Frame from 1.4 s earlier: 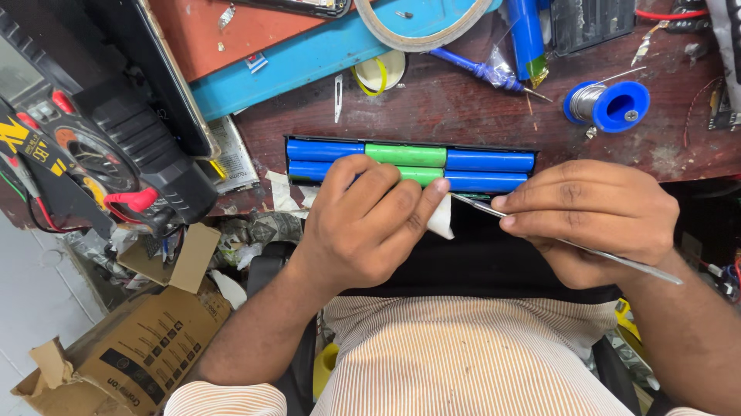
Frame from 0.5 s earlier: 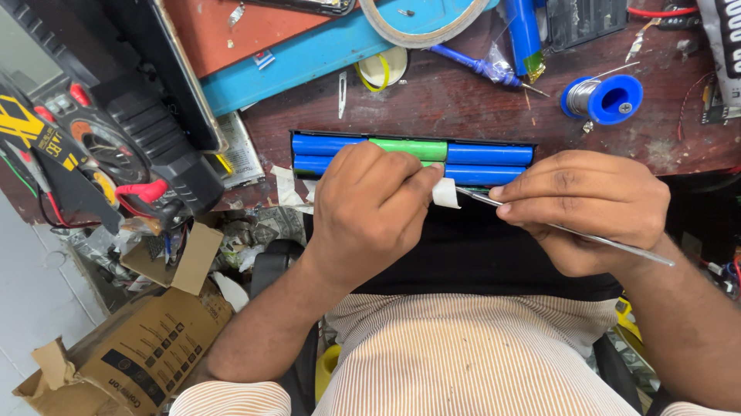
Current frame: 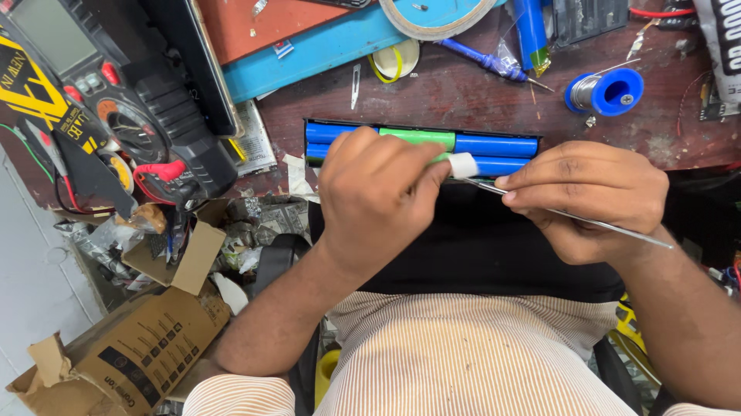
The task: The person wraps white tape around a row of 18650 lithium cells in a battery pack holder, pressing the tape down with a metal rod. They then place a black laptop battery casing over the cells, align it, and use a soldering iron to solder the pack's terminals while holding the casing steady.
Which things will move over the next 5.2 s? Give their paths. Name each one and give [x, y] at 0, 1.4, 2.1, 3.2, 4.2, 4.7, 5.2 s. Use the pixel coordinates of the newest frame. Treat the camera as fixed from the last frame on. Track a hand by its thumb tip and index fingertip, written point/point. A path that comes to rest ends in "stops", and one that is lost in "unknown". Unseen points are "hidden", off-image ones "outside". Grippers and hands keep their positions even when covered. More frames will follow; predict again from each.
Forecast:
metal tweezers: [567, 215] [556, 225] [585, 213] [580, 205] [577, 206] [574, 209] [594, 202]
battery pack with blue and green cells: [421, 150] [402, 191] [422, 187] [422, 180] stops
strip of white tape: [462, 165] [443, 193] [458, 191] stops
left hand: [444, 163]/[437, 155] [439, 201]/[439, 195] [450, 196]/[462, 186] [467, 188]/[461, 171] [465, 189]/[456, 163] [464, 188]/[457, 160] [465, 192]/[444, 187]
right hand: [510, 193]/[510, 191] [503, 198]/[505, 193] [535, 193]/[535, 180] [529, 182]/[529, 173] [531, 182]/[531, 178] [524, 181]/[522, 179] [537, 176]/[540, 175]

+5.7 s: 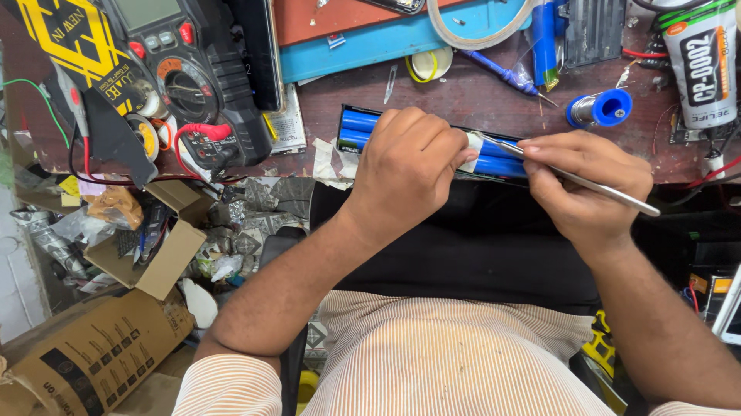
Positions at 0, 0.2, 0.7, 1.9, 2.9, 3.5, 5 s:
metal tweezers: [570, 174] [564, 176] [585, 158] [502, 173] [499, 167] [570, 151] [560, 169]
strip of white tape: [471, 151] [471, 150] [471, 151] [470, 157] hidden [475, 132] [464, 138]
left hand: [477, 153]/[457, 152] [476, 152]/[460, 151] [473, 145]/[469, 131] [473, 132]/[467, 119] [478, 98]/[469, 94] [478, 169]/[480, 144] [482, 166]/[440, 156]
right hand: [530, 154]/[529, 150] [532, 159]/[531, 149] [552, 148]/[556, 141] [473, 200]/[488, 186] [467, 191]/[483, 180] [549, 165]/[554, 122] [514, 151]/[520, 145]

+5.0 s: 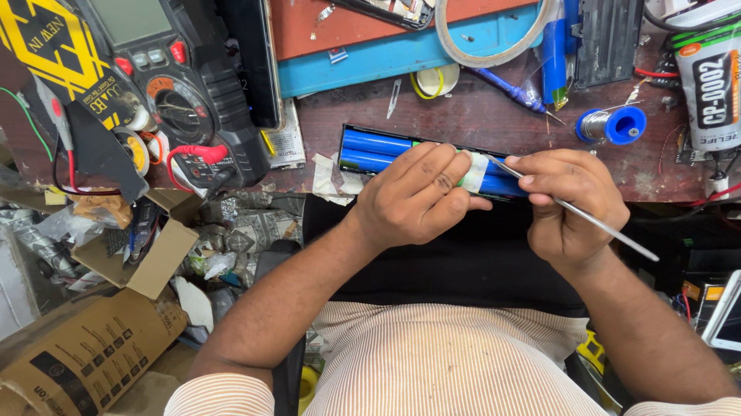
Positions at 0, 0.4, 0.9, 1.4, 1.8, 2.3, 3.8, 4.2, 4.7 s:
metal tweezers: [572, 208] [586, 214] [591, 204] [588, 208] [585, 207] [595, 205] [611, 187] [603, 189] [613, 190]
left hand: [492, 199]/[449, 190] [492, 202]/[453, 191] [473, 202]/[450, 221] [466, 212]/[447, 226] [468, 204]/[448, 225] [466, 216]/[446, 223] [389, 167]/[384, 159] [384, 152]/[376, 134] [309, 131]/[298, 103]
right hand: [525, 187]/[531, 179] [536, 193]/[538, 185] [546, 191]/[547, 180] [548, 197]/[548, 185] [543, 196]/[544, 182] [550, 198]/[548, 180] [578, 187]/[574, 162] stops

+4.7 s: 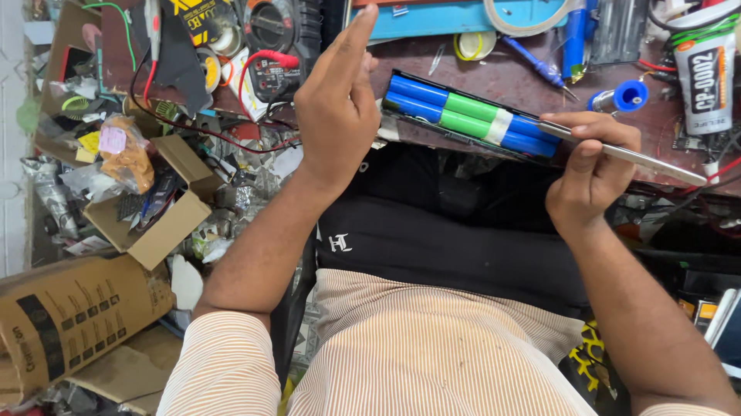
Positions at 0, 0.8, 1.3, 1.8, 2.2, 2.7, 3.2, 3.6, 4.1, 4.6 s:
metal tweezers: [619, 151] outside [684, 203] [576, 225] [533, 265] [519, 247] [538, 213] [535, 230] [526, 262] [503, 273]
cream masking tape roll: outside outside [597, 151] [501, 174] [513, 206] [511, 174] [494, 164] [516, 177] [551, 205] [541, 210]
strip of white tape: hidden hidden hidden hidden hidden hidden [463, 193] [456, 214] [457, 242] [449, 213]
left hand: [370, 59]/[371, 23] [406, 90]/[423, 75] [508, 225]/[519, 204] [495, 242]/[492, 219] [463, 239]/[454, 219] [479, 222]/[475, 194] [447, 191]/[434, 185] [488, 221]/[430, 198] [490, 227]/[429, 221] [464, 226]/[430, 199]
right hand: [585, 147]/[583, 134] outside [633, 184]/[670, 215] [525, 253]/[563, 240] [473, 240]/[508, 265] [500, 224]/[511, 254] [475, 211]/[519, 224] [473, 227]/[513, 239] [486, 230]/[511, 263] [489, 250]/[505, 271]

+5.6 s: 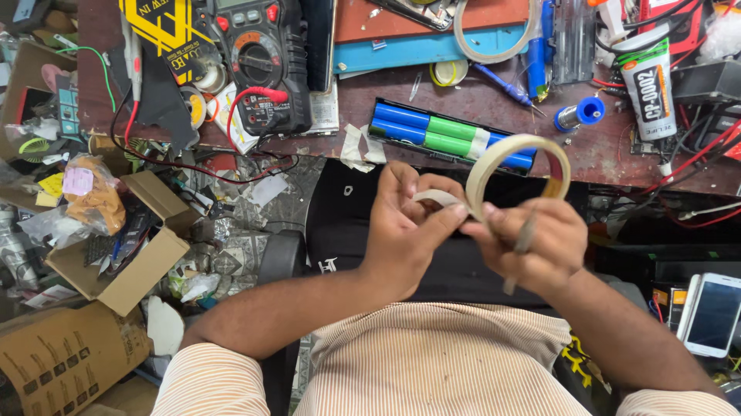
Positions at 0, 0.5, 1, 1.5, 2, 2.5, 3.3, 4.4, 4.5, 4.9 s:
metal tweezers: [521, 246] [528, 242] [492, 259] [599, 182] [583, 192] [526, 217] [555, 194] [538, 182] [528, 187] [506, 174]
cream masking tape roll: [518, 183] [512, 184] [526, 209] [618, 88] [636, 101] stops
strip of white tape: [438, 198] [447, 232] [437, 203] [392, 139] [479, 182] [480, 251] [468, 216] [407, 130] [412, 135] [416, 143]
left hand: [456, 210]/[419, 188] [475, 221]/[435, 211] [459, 215]/[428, 199] [396, 142]/[370, 109] [440, 199]/[446, 166] [425, 238]/[428, 265] [489, 241]/[480, 196] [406, 126]/[397, 118] [409, 135]/[403, 124] [407, 139]/[407, 131]
right hand: [463, 225]/[506, 250] [467, 235]/[512, 250] [478, 220]/[494, 264] [574, 158]/[582, 179] [538, 180]/[568, 192] [488, 247]/[525, 219] [493, 214]/[539, 206] [491, 167]/[491, 134] [485, 178]/[489, 150] [457, 169]/[466, 147]

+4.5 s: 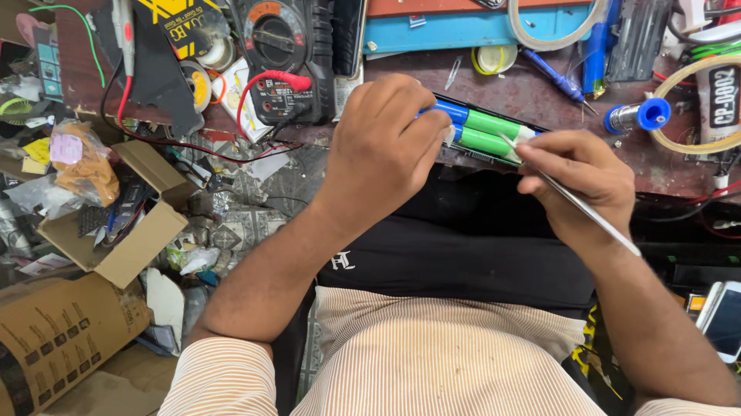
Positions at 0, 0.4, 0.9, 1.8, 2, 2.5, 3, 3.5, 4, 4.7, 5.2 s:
metal tweezers: [571, 195] [546, 178] [540, 178] [575, 174] [573, 173] [570, 175] [568, 180] [556, 186] [546, 192] [543, 190] [534, 195]
strip of white tape: [449, 134] [451, 142] [448, 139] [464, 154] [465, 157] [465, 161] [457, 173] [452, 159] [453, 159] [450, 158] [444, 166]
left hand: [445, 133]/[442, 121] [441, 137]/[442, 128] [434, 131]/[441, 123] [461, 151]/[455, 142] [458, 152]/[457, 148] [457, 152]/[457, 150] [459, 167]/[459, 162] [449, 155]/[456, 147] [448, 150]/[459, 145] [442, 162]/[456, 147] [440, 169]/[454, 150]
right hand: [521, 182]/[529, 150] [490, 169]/[503, 146] [485, 167]/[497, 148] [514, 153]/[518, 145] [512, 154]/[517, 148] [505, 158]/[514, 152] [502, 170]/[513, 162] [495, 171]/[510, 159] [482, 174]/[496, 163] [480, 172]/[507, 171] [469, 177]/[500, 176]

